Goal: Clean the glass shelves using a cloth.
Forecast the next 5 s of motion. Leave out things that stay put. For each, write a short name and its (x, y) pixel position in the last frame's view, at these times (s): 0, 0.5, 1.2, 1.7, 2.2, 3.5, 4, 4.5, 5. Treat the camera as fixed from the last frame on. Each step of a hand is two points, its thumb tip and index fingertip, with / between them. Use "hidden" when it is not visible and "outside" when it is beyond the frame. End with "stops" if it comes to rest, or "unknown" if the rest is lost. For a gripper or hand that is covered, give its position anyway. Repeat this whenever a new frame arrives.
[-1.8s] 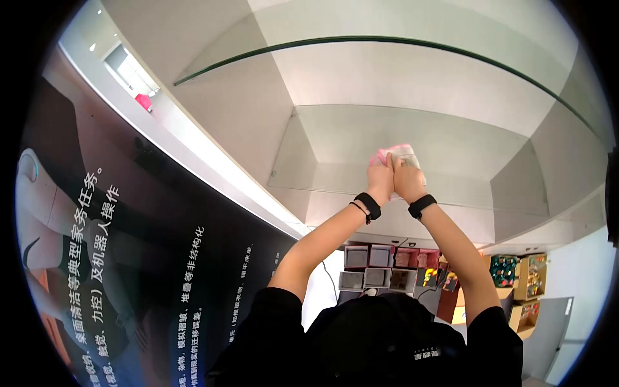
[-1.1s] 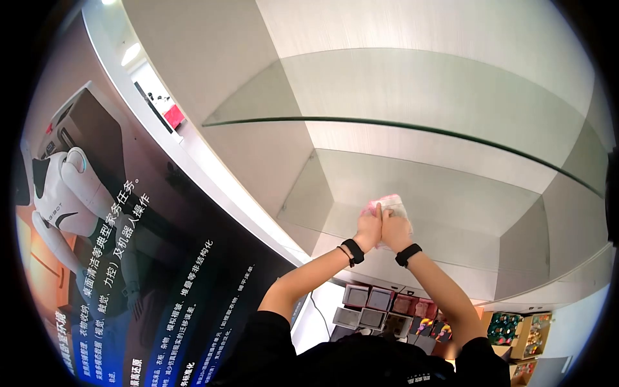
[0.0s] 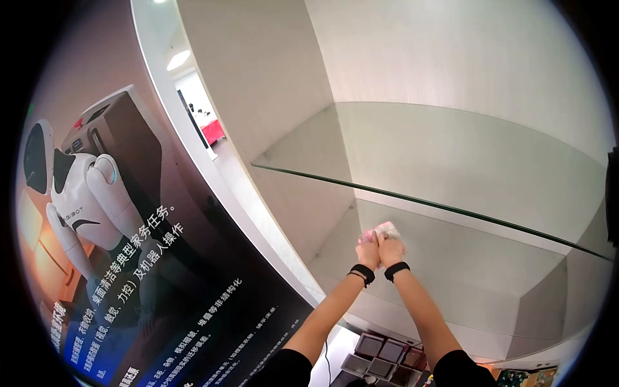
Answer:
pink and white cloth: (382, 234) (364, 239) (339, 231) (343, 227) (349, 246) (366, 234) (372, 235) (377, 245) (387, 249)
left hand: (376, 245)/(371, 227) (363, 260)/(355, 235) (345, 248)/(332, 231) (347, 238)/(334, 226) (352, 269)/(340, 247) (359, 250)/(355, 227) (364, 251)/(366, 230) (365, 261)/(367, 239) (379, 265)/(379, 239)
right hand: (383, 241)/(386, 232) (365, 247)/(369, 243) (343, 234)/(346, 234) (349, 232)/(350, 228) (354, 258)/(357, 253) (369, 241)/(372, 237) (374, 246)/(378, 235) (378, 259)/(383, 247) (386, 260)/(391, 248)

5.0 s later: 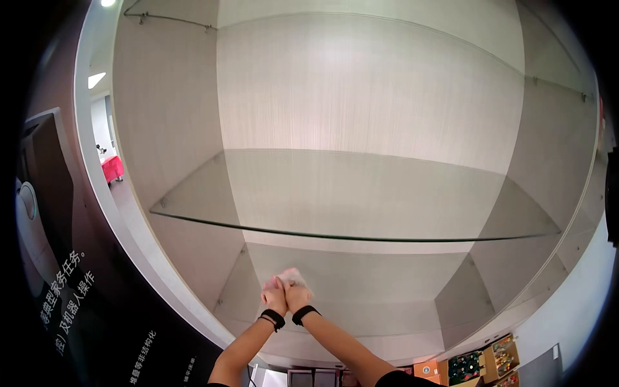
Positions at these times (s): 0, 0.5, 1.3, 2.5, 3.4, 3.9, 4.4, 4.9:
pink and white cloth: (287, 282) (309, 302) (326, 302) (335, 311) (339, 306) (347, 304) (351, 289) (360, 285)
left hand: (283, 298)/(278, 273) (303, 318)/(305, 300) (315, 317)/(314, 300) (332, 329)/(334, 310) (340, 317)/(336, 300) (345, 316)/(341, 299) (350, 298)/(337, 286) (359, 298)/(349, 281)
right hand: (289, 291)/(291, 280) (314, 315)/(315, 303) (328, 315)/(330, 304) (339, 328)/(342, 313) (344, 317)/(344, 305) (354, 317)/(354, 304) (355, 300)/(357, 288) (365, 295)/(367, 287)

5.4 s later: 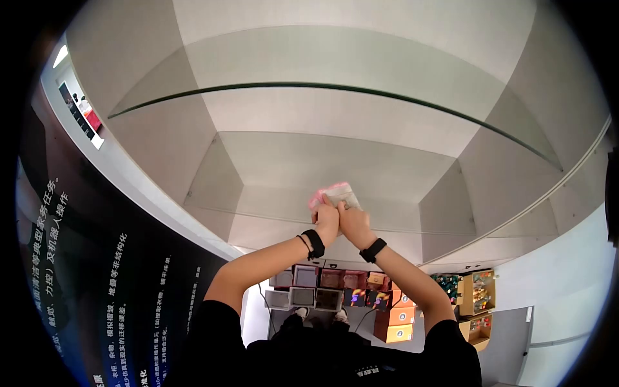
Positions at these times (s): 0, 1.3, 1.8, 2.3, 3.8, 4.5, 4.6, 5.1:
pink and white cloth: (335, 198) (362, 170) (368, 201) (376, 174) (388, 202) stops
left hand: (328, 216)/(339, 196) (356, 167)/(340, 160) (358, 212)/(353, 192) (363, 182)/(362, 163) (374, 220)/(378, 193) (375, 218)/(378, 193) (374, 219)/(378, 195) (375, 218)/(385, 202)
right hand: (344, 212)/(346, 204) (361, 186)/(367, 173) (372, 216)/(376, 203) (377, 187)/(382, 179) (387, 220)/(395, 205) (388, 217)/(396, 203) (390, 220)/(399, 207) (388, 222)/(396, 208)

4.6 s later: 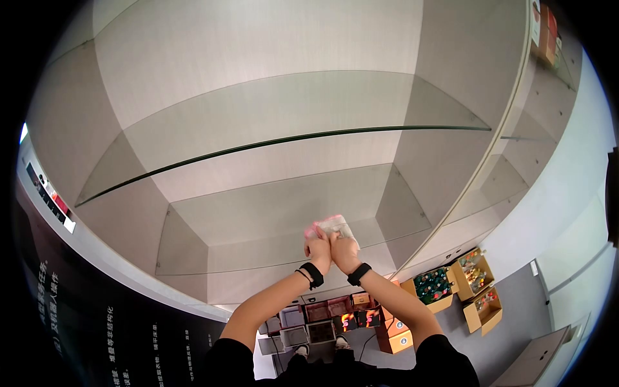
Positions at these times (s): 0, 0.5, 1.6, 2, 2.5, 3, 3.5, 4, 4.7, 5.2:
left hand: (322, 247)/(318, 225) (322, 247)/(327, 229) (325, 246)/(317, 226) (326, 245)/(317, 226) (325, 246)/(320, 224) (324, 235)/(318, 213) stops
right hand: (335, 244)/(340, 230) (335, 246)/(338, 232) (335, 245)/(340, 232) (336, 245)/(340, 231) (334, 242)/(337, 229) (335, 232)/(341, 218) stops

